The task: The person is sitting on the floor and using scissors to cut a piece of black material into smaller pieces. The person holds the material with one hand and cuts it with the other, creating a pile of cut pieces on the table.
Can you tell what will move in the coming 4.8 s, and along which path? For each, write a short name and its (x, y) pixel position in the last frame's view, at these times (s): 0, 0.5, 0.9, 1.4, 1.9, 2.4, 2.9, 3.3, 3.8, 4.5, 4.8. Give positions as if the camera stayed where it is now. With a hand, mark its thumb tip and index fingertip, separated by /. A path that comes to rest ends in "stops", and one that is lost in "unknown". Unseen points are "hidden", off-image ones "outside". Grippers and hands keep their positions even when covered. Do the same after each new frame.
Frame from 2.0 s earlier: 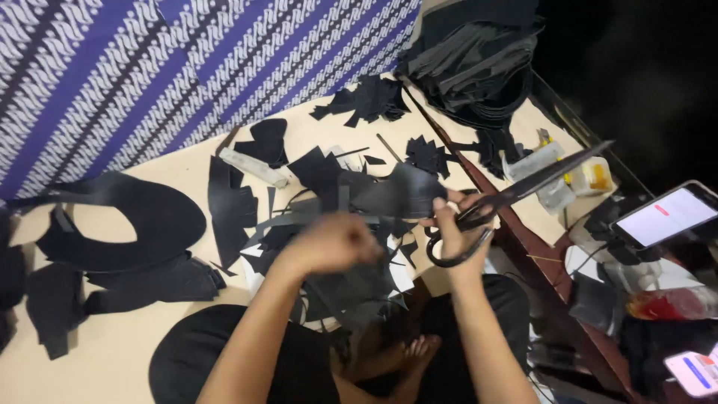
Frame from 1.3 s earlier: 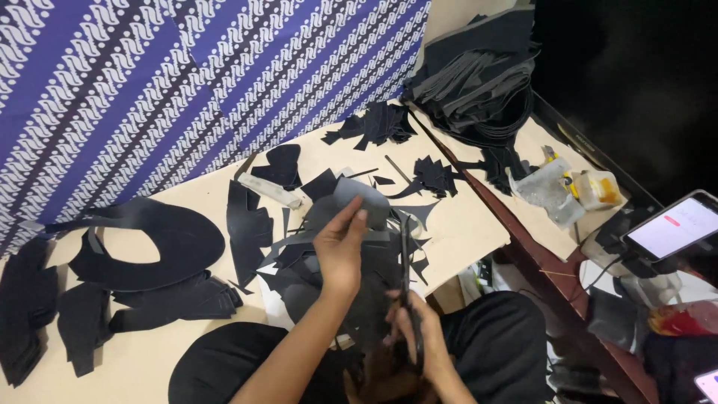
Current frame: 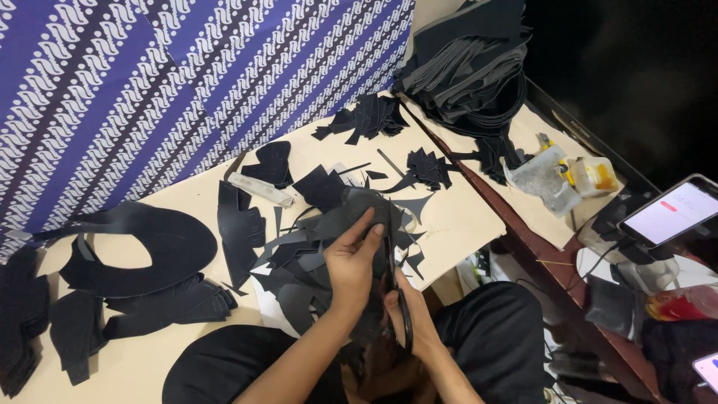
large black scissors: (395, 275) (394, 277) (404, 277) (391, 288) (393, 290) (395, 292) (396, 291) (396, 286) (401, 283) stops
black material piece: (363, 217) (361, 214) (359, 205) (367, 206) (370, 209) (369, 210) (369, 209) (372, 211) (378, 218) (383, 220) (383, 222)
left hand: (378, 230)/(371, 211) (378, 229)/(371, 209) (366, 221)/(372, 217) (369, 230)/(369, 200) (373, 232)/(372, 201) (377, 234)/(376, 202) (378, 234)/(376, 201) (379, 230)/(375, 201) (384, 236)/(382, 206) (389, 235)/(395, 230) (388, 236)/(383, 245)
right hand: (384, 287)/(376, 269) (380, 288)/(378, 291) (398, 289)/(392, 305) (382, 305)/(376, 308) (385, 307)/(372, 295) (386, 306)/(374, 302) (386, 307)/(387, 320) (383, 300)/(383, 310) (390, 295)/(390, 312) (390, 289)/(380, 297) (401, 298)/(386, 312)

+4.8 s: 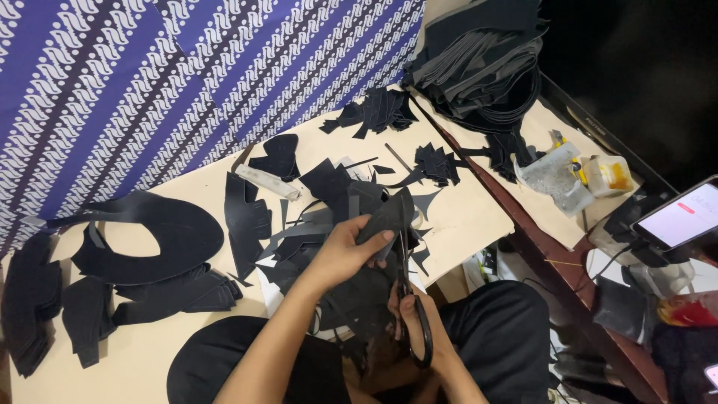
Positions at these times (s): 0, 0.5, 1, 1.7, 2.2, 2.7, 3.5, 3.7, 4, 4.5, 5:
large black scissors: (406, 281) (406, 280) (405, 280) (397, 278) (394, 278) (398, 281) (397, 276) (395, 273) (415, 249) (453, 231) (455, 242)
black material piece: (388, 219) (384, 216) (379, 213) (385, 208) (377, 211) (379, 214) (375, 215) (374, 215) (363, 222) (409, 254) (417, 254)
left hand: (393, 233)/(387, 242) (383, 225)/(381, 230) (377, 219)/(378, 223) (381, 220)/(370, 217) (377, 225)/(373, 211) (376, 224)/(374, 206) (379, 228)/(379, 206) (378, 225)/(376, 204) (367, 229)/(357, 204) (396, 251)/(398, 246) (398, 248)/(398, 243)
right hand: (404, 296)/(389, 309) (404, 294)/(398, 316) (406, 300)/(398, 324) (394, 297)/(388, 321) (386, 299)/(384, 312) (384, 299)/(387, 317) (386, 285)/(390, 308) (383, 284)/(391, 309) (396, 263)/(401, 288) (415, 254)/(429, 247) (424, 258)/(437, 255)

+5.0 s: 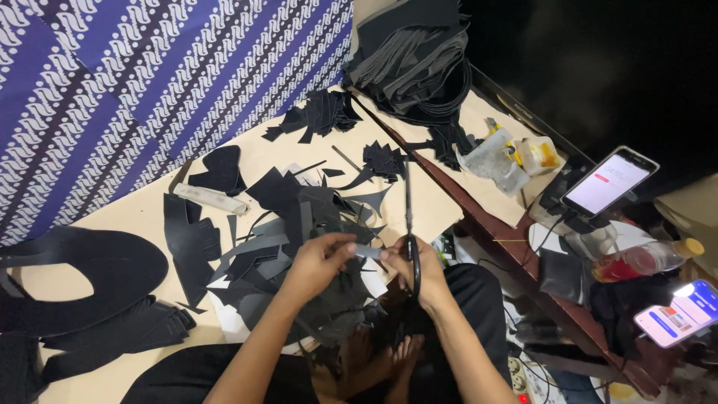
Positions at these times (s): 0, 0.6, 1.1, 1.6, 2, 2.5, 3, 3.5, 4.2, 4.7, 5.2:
large black scissors: (409, 233) (514, 217) (379, 256) (374, 245) (380, 278) (367, 298) (370, 296) (378, 247) (383, 236) (349, 301) (346, 300)
black material piece: (368, 251) (512, 220) (471, 202) stops
black material piece: hidden hidden hidden (331, 223) (330, 228) (332, 241) (332, 239) (345, 266) (329, 233) (317, 222) (316, 225)
left hand: (354, 247)/(353, 242) (337, 248)/(337, 241) (312, 244)/(313, 242) (334, 231)/(329, 222) (331, 222)/(342, 220) (332, 245)/(321, 261) (333, 242)/(315, 259) (350, 307)/(348, 263) (331, 242)/(329, 214) (309, 245)/(311, 200) (309, 246)/(312, 202)
right hand: (382, 253)/(394, 248) (499, 212)/(500, 216) (361, 264)/(372, 259) (357, 263)/(369, 260) (378, 306)/(366, 296) (359, 318)/(363, 318) (365, 314)/(378, 321) (343, 288)/(354, 279) (354, 249)/(350, 253) (346, 323)/(335, 319) (343, 322)/(336, 325)

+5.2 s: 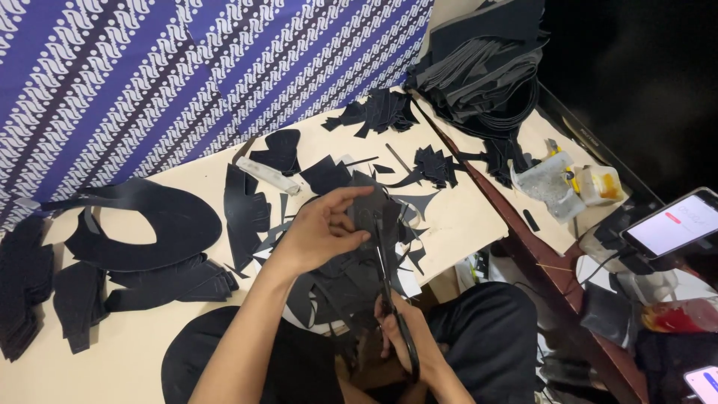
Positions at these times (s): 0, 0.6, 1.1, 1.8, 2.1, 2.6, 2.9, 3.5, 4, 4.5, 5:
large black scissors: (388, 294) (390, 297) (389, 297) (394, 286) (393, 286) (400, 283) (402, 282) (404, 284) (404, 284) (404, 285) (396, 286)
left hand: (365, 235)/(375, 193) (367, 234)/(377, 195) (366, 222)/(372, 187) (376, 235)/(387, 201) (383, 225)/(376, 203) (389, 230)/(380, 247) (385, 228)/(380, 246) (380, 219)/(381, 229) (376, 215)/(378, 216) (374, 211)/(375, 216) (379, 218)/(372, 209)
right hand: (385, 314)/(373, 316) (382, 314)/(382, 326) (381, 314)/(385, 333) (382, 303)/(388, 324) (386, 303)/(384, 324) (396, 300)/(382, 313) (397, 299)/(393, 319) (403, 298)/(395, 323) (404, 299)/(407, 327) (403, 302)/(404, 331) (381, 298)/(383, 321)

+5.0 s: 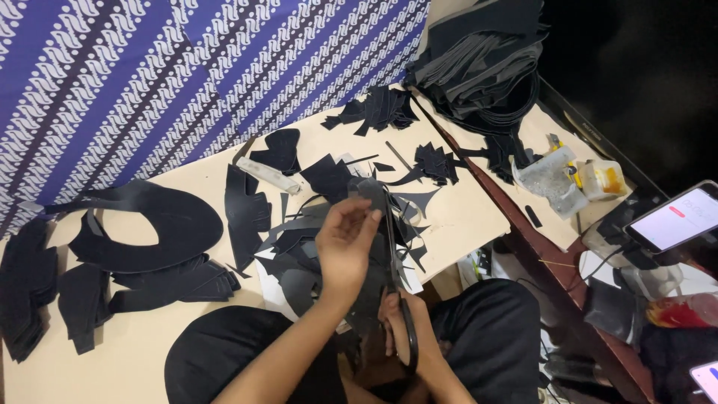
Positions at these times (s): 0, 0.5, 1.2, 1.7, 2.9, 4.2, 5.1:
large black scissors: (395, 283) (392, 279) (395, 279) (396, 273) (466, 227) (412, 272) (417, 278)
black material piece: (372, 200) (375, 205) (374, 205) (377, 210) (437, 224) (444, 220) (444, 220)
left hand: (376, 215)/(368, 206) (373, 217)/(371, 203) (375, 217)/(374, 197) (380, 223)/(380, 204) (358, 239)/(357, 236) (349, 207)/(348, 197) (351, 157)/(340, 168)
right hand: (381, 295)/(383, 318) (381, 290)/(383, 315) (384, 291)/(387, 316) (385, 281)/(390, 306) (440, 235)/(453, 238) (400, 296)/(409, 296) (408, 304)/(413, 292)

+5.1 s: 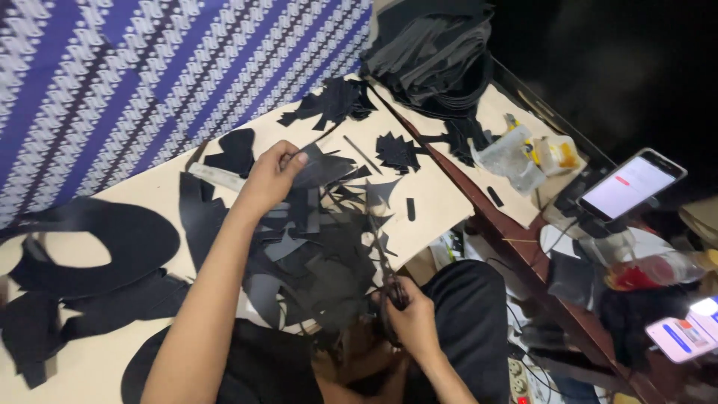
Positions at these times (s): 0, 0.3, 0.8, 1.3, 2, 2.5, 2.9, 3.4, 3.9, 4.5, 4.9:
large black scissors: (386, 269) (376, 282) (366, 280) (382, 280) (397, 282) (404, 281) (402, 270) (392, 215) (415, 210) (411, 223) (419, 215)
fan-shaped black material piece: (321, 167) (315, 193) (313, 198) (276, 177) (282, 169) stops
curved black material scrap: hidden hidden hidden hidden hidden hidden (327, 199) (315, 216) (354, 205) (365, 221) (344, 227)
left hand: (305, 154)/(296, 166) (311, 201)/(307, 192) (308, 200)/(312, 187) (267, 191)/(238, 187) (302, 206)/(295, 213) (332, 222)/(332, 226) (317, 210)/(303, 215) (315, 245)/(312, 222) (318, 223)/(309, 214) (359, 220)/(357, 202) (321, 202)/(318, 202)
right hand: (379, 296)/(383, 284) (371, 308)/(360, 299) (363, 302)/(349, 291) (379, 301)/(366, 293) (392, 297)/(380, 295) (399, 297)/(385, 295) (395, 284)/(385, 283) (352, 228)/(376, 224) (371, 225)/(392, 219) (350, 238)/(373, 228) (370, 225)/(394, 224)

